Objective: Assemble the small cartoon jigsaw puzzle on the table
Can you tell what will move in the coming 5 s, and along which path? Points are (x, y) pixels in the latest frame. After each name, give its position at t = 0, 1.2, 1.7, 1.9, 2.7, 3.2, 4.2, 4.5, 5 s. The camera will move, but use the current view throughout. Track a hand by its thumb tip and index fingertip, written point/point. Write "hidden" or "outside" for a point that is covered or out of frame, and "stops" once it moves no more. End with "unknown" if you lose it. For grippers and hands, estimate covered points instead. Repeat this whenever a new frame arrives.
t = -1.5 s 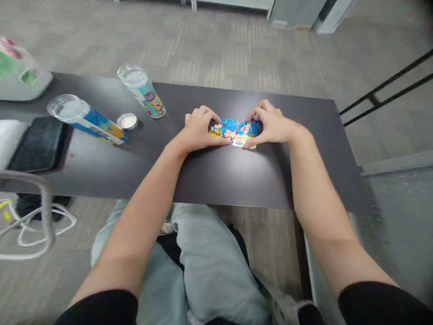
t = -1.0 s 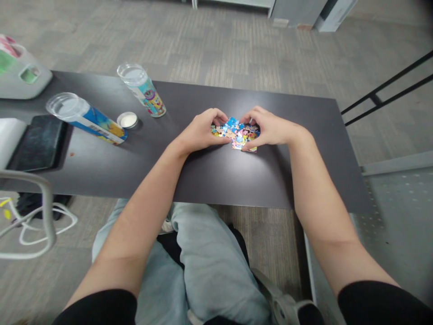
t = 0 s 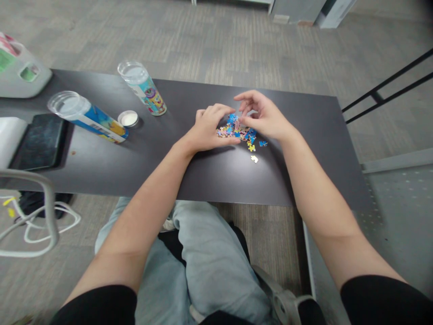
colorful cartoon jigsaw pieces: (235, 131) (232, 132) (230, 130) (230, 129) (227, 130) (225, 127) (230, 129) stops
left hand: (237, 145)/(235, 114) (229, 135)/(229, 125) (225, 134)/(231, 120) (224, 137)/(224, 124) (222, 135)/(225, 125) (231, 121)/(223, 107) (236, 123)/(225, 113) (238, 123)/(226, 116) (237, 125)/(224, 116)
right hand: (233, 127)/(232, 103) (233, 132)/(235, 119) (232, 136)/(234, 126) (231, 132)/(233, 121) (228, 137)/(229, 128) (224, 132)/(228, 127) (228, 108)/(234, 116) (224, 117)/(233, 122) (224, 124)/(233, 124)

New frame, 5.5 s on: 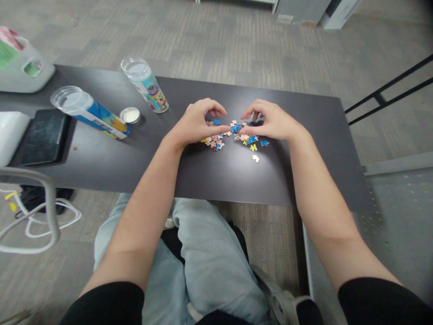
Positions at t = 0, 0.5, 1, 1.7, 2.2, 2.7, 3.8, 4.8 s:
colorful cartoon jigsaw pieces: (231, 132) (232, 133) (229, 132) (235, 132) (233, 133) (232, 133) (224, 128) (223, 127)
left hand: (230, 135)/(223, 118) (225, 137)/(223, 130) (221, 147)/(216, 123) (224, 132)/(224, 120) (242, 127)/(227, 122) (243, 123)/(223, 123) (209, 140)/(207, 130) (215, 128)/(210, 118)
right hand: (237, 138)/(241, 124) (238, 135)/(241, 132) (238, 140)/(242, 134) (234, 120)/(235, 117) (230, 121)/(236, 117) (225, 117)/(236, 118) (236, 139)/(239, 125) (251, 145)/(255, 129)

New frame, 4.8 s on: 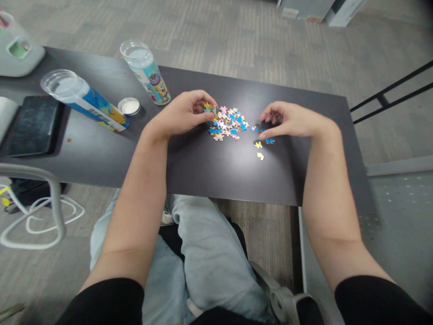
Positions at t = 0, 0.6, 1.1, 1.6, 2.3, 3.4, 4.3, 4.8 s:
left hand: (218, 123)/(214, 112) (221, 118)/(220, 110) (224, 112)/(221, 111) (230, 109)/(222, 110) (224, 120)/(219, 108) (213, 122)/(217, 117) (223, 122)/(221, 106) (225, 128)/(230, 118)
right hand: (255, 142)/(259, 125) (242, 136)/(249, 131) (240, 120)/(244, 123) (241, 122)/(247, 120) (247, 147)/(256, 137) (238, 133)/(246, 128) (241, 146)/(240, 117) (229, 139)/(227, 114)

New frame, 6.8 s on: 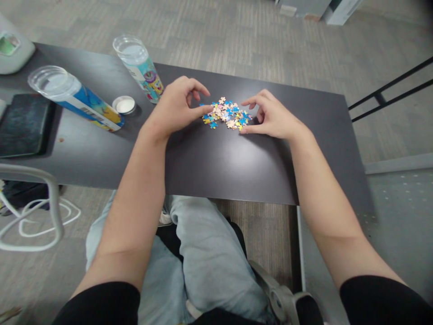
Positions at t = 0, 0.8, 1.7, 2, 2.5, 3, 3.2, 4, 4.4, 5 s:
blue jigsaw edge piece: hidden hidden (242, 128) (240, 132) (232, 153) stops
yellow jigsaw piece: hidden hidden hidden hidden (238, 115) (235, 141) stops
left hand: (219, 112)/(210, 99) (239, 125)/(239, 100) (223, 67)/(214, 82) (219, 82)/(213, 87) (215, 83)/(211, 86) stops
right hand: (236, 136)/(238, 108) (247, 99)/(245, 106) (240, 134)/(241, 130) (233, 136)/(236, 127) (242, 124)/(239, 121) (242, 126)/(232, 122) (234, 129)/(230, 121) (231, 127)/(231, 127) (228, 134)/(227, 126) (229, 141)/(233, 137)

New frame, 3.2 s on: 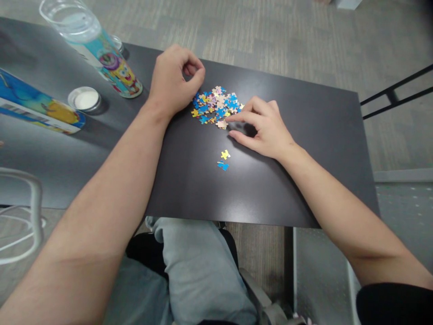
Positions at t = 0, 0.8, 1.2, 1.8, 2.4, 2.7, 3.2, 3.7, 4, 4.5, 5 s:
yellow jigsaw piece: (225, 154) (225, 154) (225, 154) (225, 154) (225, 154) (225, 154) (225, 154) (229, 167) stops
yellow and cream jigsaw piece: hidden hidden hidden (227, 136) (231, 153) (231, 153) (231, 153) (234, 161) (236, 158) stops
pink jigsaw piece: hidden hidden hidden hidden (228, 127) (227, 144) (227, 144) (225, 159) stops
yellow and white jigsaw piece: hidden hidden hidden hidden hidden (228, 113) (225, 129) (219, 153) stops
right hand: (227, 133)/(223, 122) (223, 131)/(223, 130) (220, 138)/(219, 128) (221, 146)/(226, 141) (236, 127)/(228, 128) (234, 129)/(225, 120) (230, 131)/(224, 124) (224, 157)/(215, 148) (219, 149)/(211, 132) (220, 150)/(212, 126) (221, 152)/(214, 125)

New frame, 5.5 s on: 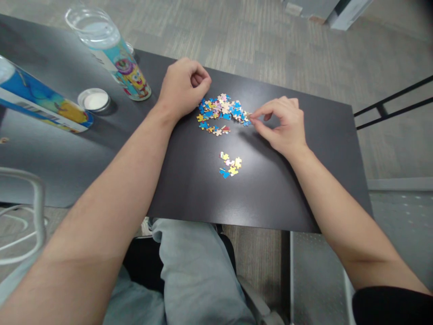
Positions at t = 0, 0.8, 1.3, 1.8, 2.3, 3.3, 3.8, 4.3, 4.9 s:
red and pink jigsaw piece: (225, 130) (225, 130) (229, 138) (228, 157) stops
orange multicolored jigsaw piece: hidden hidden hidden hidden hidden (236, 134) (236, 134) (260, 132) hidden
right hand: (248, 120)/(237, 110) (250, 132)/(249, 113) (234, 148)/(229, 142) (244, 120)/(245, 106) (235, 115)/(237, 112) (230, 142)/(236, 129) (237, 128)/(230, 131) (272, 112)/(258, 108) (218, 139)/(219, 136)

